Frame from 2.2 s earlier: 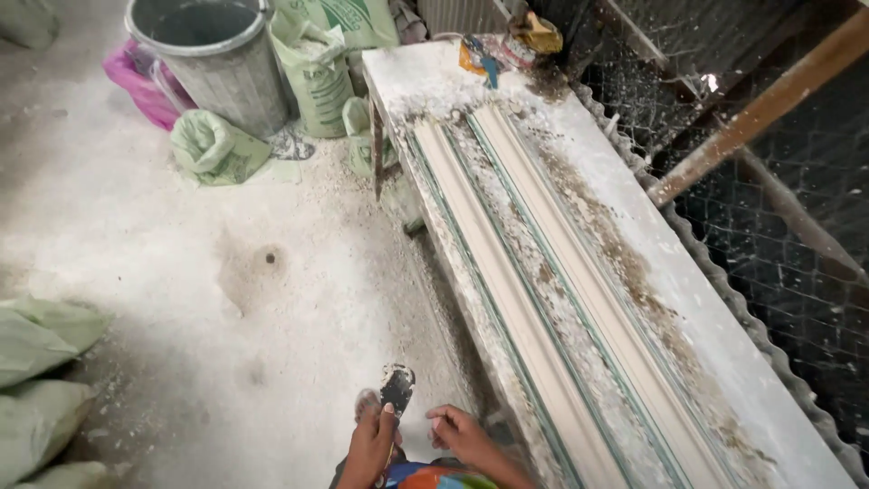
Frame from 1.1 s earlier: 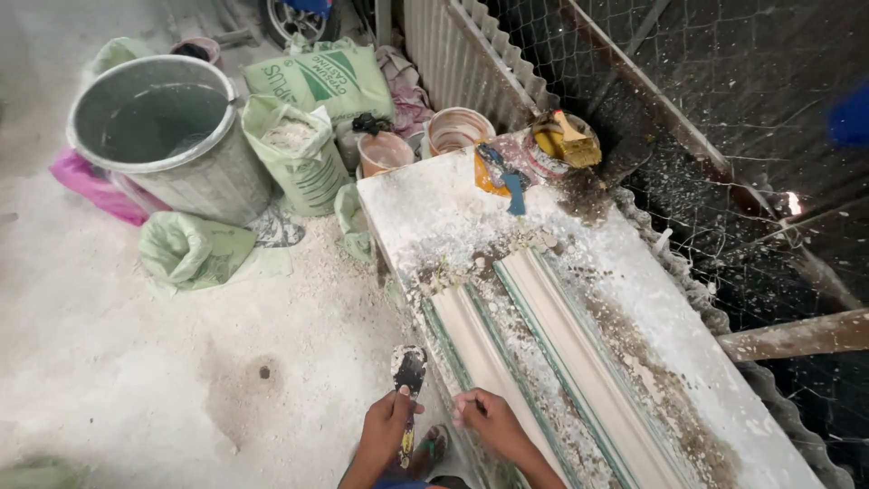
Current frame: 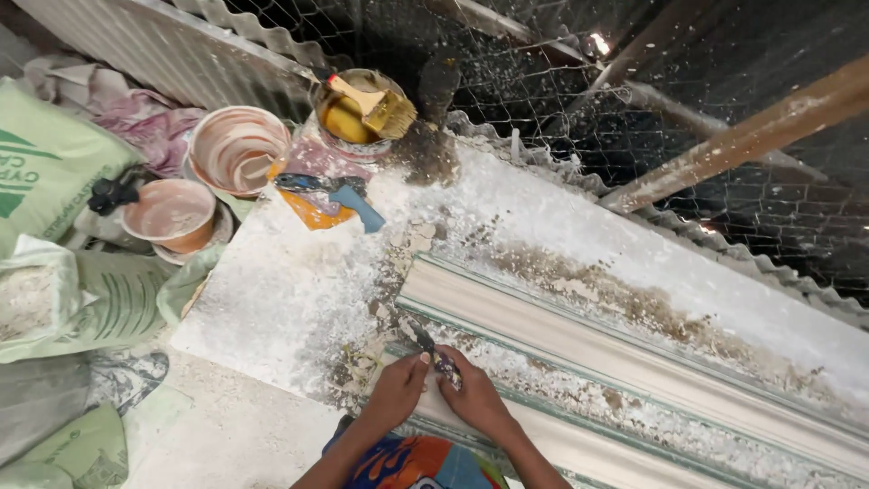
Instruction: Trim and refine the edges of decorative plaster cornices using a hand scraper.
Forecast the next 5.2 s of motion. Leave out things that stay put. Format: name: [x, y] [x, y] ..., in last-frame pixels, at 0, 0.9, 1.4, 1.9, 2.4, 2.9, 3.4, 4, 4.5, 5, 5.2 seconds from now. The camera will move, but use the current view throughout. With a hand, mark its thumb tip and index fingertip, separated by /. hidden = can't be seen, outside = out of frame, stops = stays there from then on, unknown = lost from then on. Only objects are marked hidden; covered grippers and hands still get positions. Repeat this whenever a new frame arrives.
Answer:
dark metal hand scraper: [433, 355] [432, 340] [427, 338] [426, 340] [420, 345] [361, 313] [368, 304] [354, 271] [392, 299] [418, 308] [404, 301]
left hand: [422, 361]/[427, 362] [411, 338]/[415, 329] [407, 338]/[408, 334] [400, 331]/[401, 326] [425, 369]/[436, 365] [351, 326]/[343, 326] [348, 306]/[365, 299] [337, 274]/[347, 278] [375, 296]/[385, 299] [398, 303]/[408, 305] [390, 298]/[399, 300]
right hand: [441, 382]/[437, 347] [453, 366]/[442, 342] [444, 362]/[434, 341] [438, 359]/[428, 336] [427, 400]/[429, 344] [477, 389]/[496, 362] [482, 387]/[516, 373] [469, 375]/[508, 363] stops

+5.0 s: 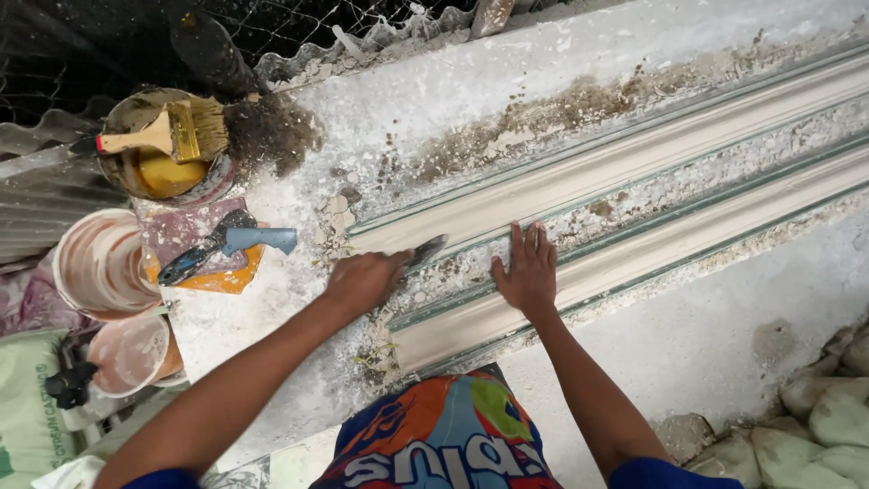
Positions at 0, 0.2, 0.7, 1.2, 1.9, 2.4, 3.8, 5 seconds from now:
dark metal hand scraper: [410, 261] [394, 266] [409, 261] [415, 271] [444, 266] [479, 258] [522, 239] [597, 213]
left hand: [390, 274]/[399, 264] [381, 277]/[389, 268] [400, 272]/[411, 261] [406, 275]/[426, 261] [426, 278]/[430, 274] [463, 268]/[467, 266] [509, 249]/[508, 248] [589, 228]/[585, 220]
right hand: [495, 263]/[516, 225] [495, 261]/[515, 224] [496, 263]/[515, 226] [500, 261]/[517, 223] [526, 259]/[533, 225] [534, 251]/[551, 217] [538, 253]/[561, 228] [683, 196]/[688, 184]

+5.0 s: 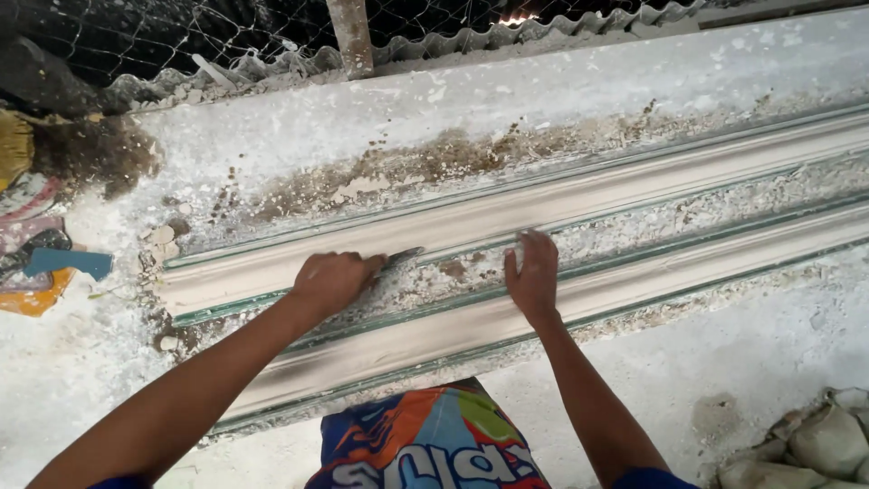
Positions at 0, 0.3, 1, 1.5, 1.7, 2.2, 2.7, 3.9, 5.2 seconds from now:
dark metal hand scraper: [383, 264] [352, 274] [426, 256] [446, 248] [408, 255] [430, 253] [438, 252] [443, 267] [539, 242]
left hand: [364, 279]/[376, 269] [342, 285]/[349, 280] [410, 266]/[420, 257] [436, 255]/[446, 247] [394, 266]/[407, 259] [415, 262]/[427, 252] [423, 258]/[437, 250] [419, 278]/[438, 260] [522, 250]/[531, 237]
right hand: [508, 253]/[514, 240] [506, 259]/[521, 235] [503, 259]/[520, 235] [507, 258]/[527, 233] [522, 260]/[537, 232] [537, 255]/[561, 229] [538, 254]/[562, 228] [543, 254]/[567, 225] [577, 253]/[604, 225]

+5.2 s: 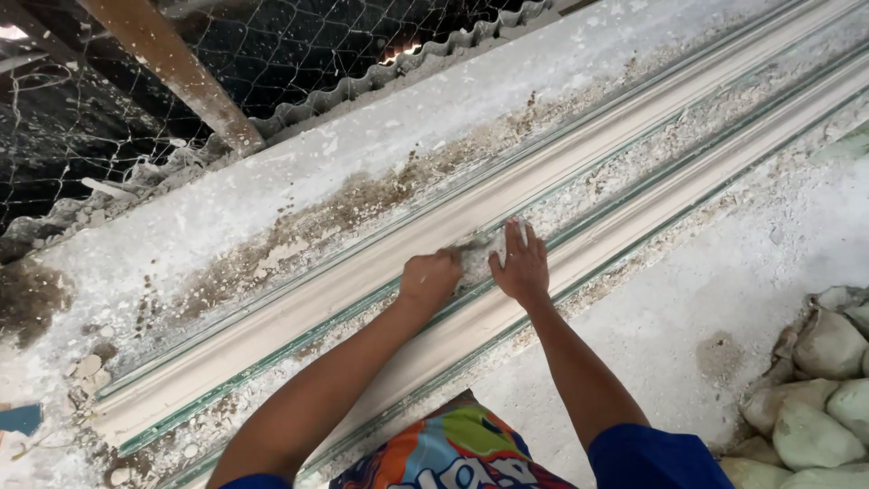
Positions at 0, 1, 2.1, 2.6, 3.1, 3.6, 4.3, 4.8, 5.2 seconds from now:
dark metal hand scraper: [455, 257] [477, 225] [504, 221] [513, 211] [527, 210] [537, 202] [537, 218] [546, 211] [541, 210]
left hand: [441, 269]/[446, 254] [472, 234]/[460, 234] [504, 231]/[492, 230] [511, 227]/[500, 223] [522, 222]/[510, 219] [532, 211]/[520, 209] [524, 231]/[531, 217] [533, 225]/[538, 212] [529, 222]/[534, 211]
right hand: [495, 254]/[511, 221] [497, 258]/[507, 223] [589, 195]/[597, 168] [591, 190]/[599, 165] [590, 194]/[601, 167] [591, 190]/[601, 164] [590, 192]/[598, 166] [591, 189]/[600, 165] [599, 191]/[599, 164]

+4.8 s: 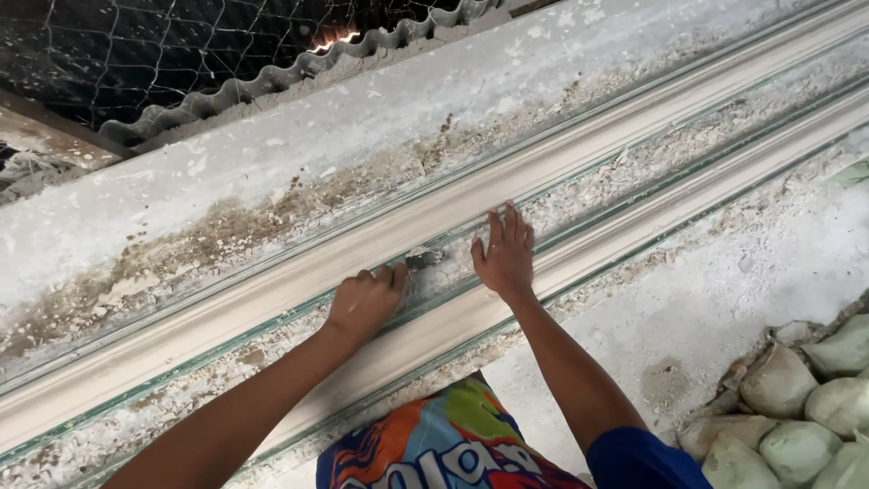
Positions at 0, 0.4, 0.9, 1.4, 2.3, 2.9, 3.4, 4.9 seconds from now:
dark metal hand scraper: [407, 266] [407, 263] [433, 255] [431, 251] [501, 205] [529, 198] [532, 198] [567, 194]
left hand: [389, 281]/[398, 266] [389, 276]/[398, 262] [417, 262]/[423, 253] [427, 267]/[426, 252] [489, 220]/[481, 215] [522, 210]/[510, 207] [521, 213]/[510, 204] [544, 203]/[553, 197]
right hand: [476, 240]/[492, 212] [490, 240]/[492, 211] [499, 238]/[506, 206] [501, 236]/[510, 205] [564, 210]/[571, 177] [595, 194]/[596, 169] stops

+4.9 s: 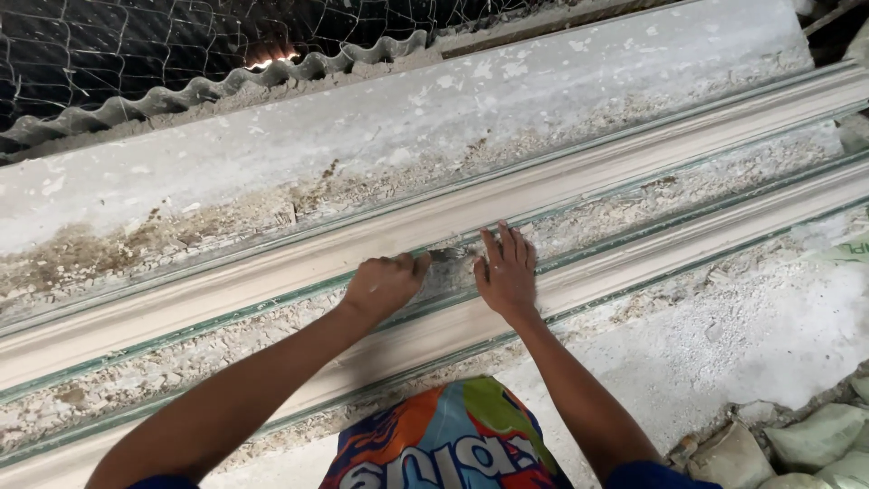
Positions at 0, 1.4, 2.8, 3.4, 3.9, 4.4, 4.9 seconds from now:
dark metal hand scraper: [428, 261] [414, 259] [401, 269] [425, 263] [430, 262] [441, 257] [485, 253]
left hand: [401, 267]/[412, 262] [400, 270]/[414, 251] [371, 291]/[395, 265] [407, 275]/[417, 265] [411, 275]/[420, 265] [426, 272]/[433, 261] [473, 260]/[478, 241]
right hand: [480, 257]/[482, 229] [510, 246]/[518, 219] [510, 248]/[518, 221] [513, 247]/[521, 218] [514, 246]/[535, 216] [517, 244]/[544, 217] [519, 246]/[546, 221]

